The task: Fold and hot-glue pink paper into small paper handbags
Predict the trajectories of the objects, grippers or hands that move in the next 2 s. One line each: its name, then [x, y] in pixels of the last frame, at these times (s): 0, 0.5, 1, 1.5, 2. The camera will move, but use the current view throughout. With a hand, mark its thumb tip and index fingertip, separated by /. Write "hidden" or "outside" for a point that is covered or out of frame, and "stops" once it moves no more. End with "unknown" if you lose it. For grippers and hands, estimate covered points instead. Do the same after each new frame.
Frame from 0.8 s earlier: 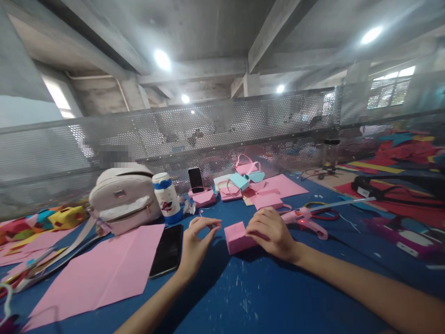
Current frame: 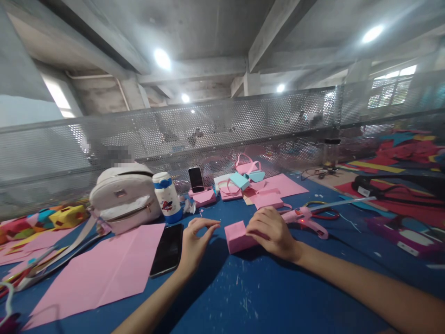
left hand: [218, 223]/[220, 227] [219, 224]/[216, 236] [217, 225]/[211, 244] [218, 226]/[217, 246] [219, 227]/[223, 231]

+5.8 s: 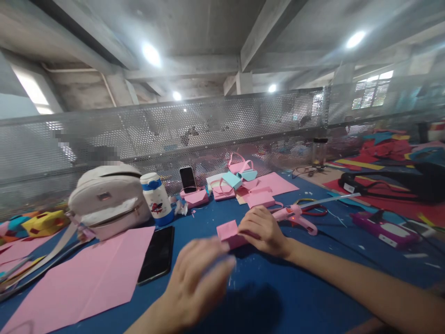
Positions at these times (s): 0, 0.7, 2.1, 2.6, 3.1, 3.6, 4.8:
folded pink paper bag body: [231, 235] [221, 238] [222, 251] [222, 251] [224, 257] [225, 257] [223, 248]
right hand: [239, 232]/[239, 234] [229, 241]/[231, 236] [227, 259]/[226, 267] [228, 267]/[229, 273] [231, 275]/[233, 280] [229, 268]/[238, 274] [232, 255]/[233, 256]

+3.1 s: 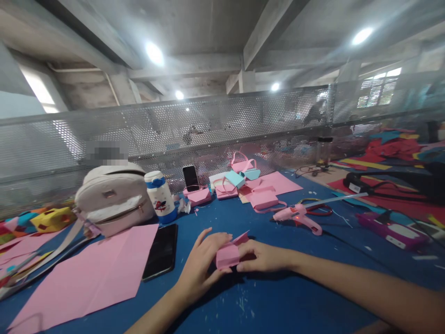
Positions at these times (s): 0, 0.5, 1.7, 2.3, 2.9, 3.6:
folded pink paper bag body: [228, 254] [229, 255] [227, 246] [225, 246] [226, 251] [225, 244]
left hand: [231, 271]/[233, 240] [234, 272]/[234, 243] [228, 255]/[228, 239] [224, 250]/[226, 235] [228, 257]/[230, 240] [224, 251]/[218, 225]
right hand: [236, 272]/[237, 277] [233, 265]/[242, 272] [236, 253]/[237, 254] [236, 254]/[235, 261] [234, 260]/[235, 266] [230, 253]/[230, 261]

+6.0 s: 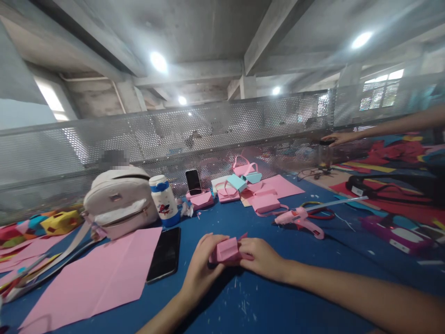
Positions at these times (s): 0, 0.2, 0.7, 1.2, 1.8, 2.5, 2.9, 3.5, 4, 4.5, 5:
folded pink paper bag body: [227, 250] [227, 250] [227, 251] [228, 250] [228, 250] [230, 253] [227, 253] [227, 252] [228, 250] [230, 238] [233, 242]
left hand: [226, 257]/[228, 241] [222, 256]/[226, 241] [224, 256]/[224, 241] [223, 254]/[228, 250] [224, 256]/[227, 238] [226, 259]/[230, 245] [224, 255]/[223, 237] [224, 254]/[223, 241] [225, 258]/[225, 241] [220, 245]/[218, 231] [209, 233]/[213, 228]

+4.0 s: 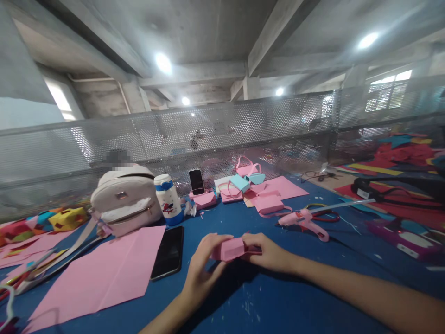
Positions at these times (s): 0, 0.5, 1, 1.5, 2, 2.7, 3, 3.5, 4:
folded pink paper bag body: [232, 250] [234, 237] [237, 242] [244, 261] [248, 264] [240, 250] [245, 259] [248, 267] [252, 270]
left hand: [229, 258]/[230, 240] [224, 244]/[222, 231] [214, 232]/[217, 228] [222, 237]/[225, 230] [228, 244]/[231, 232] [217, 234]/[221, 226] [223, 239]/[227, 230] [222, 248]/[233, 232] [249, 282]/[250, 240]
right hand: [239, 258]/[236, 263] [244, 237]/[250, 248] [245, 230]/[242, 237] [247, 220]/[233, 248] [247, 232]/[237, 251] [243, 233]/[235, 240] [244, 233]/[237, 245] [246, 241]/[237, 254] [244, 246]/[234, 258]

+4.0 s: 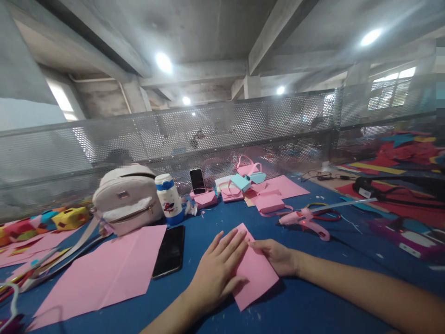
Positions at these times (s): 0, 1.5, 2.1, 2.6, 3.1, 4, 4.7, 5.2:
folded pink paper bag body: [253, 269] [228, 248] [231, 240] [238, 246] [239, 244] [236, 245] [247, 253] [248, 253]
left hand: [249, 281]/[251, 239] [215, 232]/[221, 242] [229, 245]/[214, 220] [218, 233]/[213, 219] [231, 256]/[238, 236] [227, 239]/[230, 250] [245, 281]/[257, 262] [257, 297]/[255, 254]
right hand: [245, 245]/[235, 257] [240, 255]/[237, 247] [240, 243]/[244, 238] [246, 225]/[241, 228] [248, 226]/[250, 225] [253, 228]/[244, 224] [273, 288]/[251, 285] [271, 259]/[262, 250]

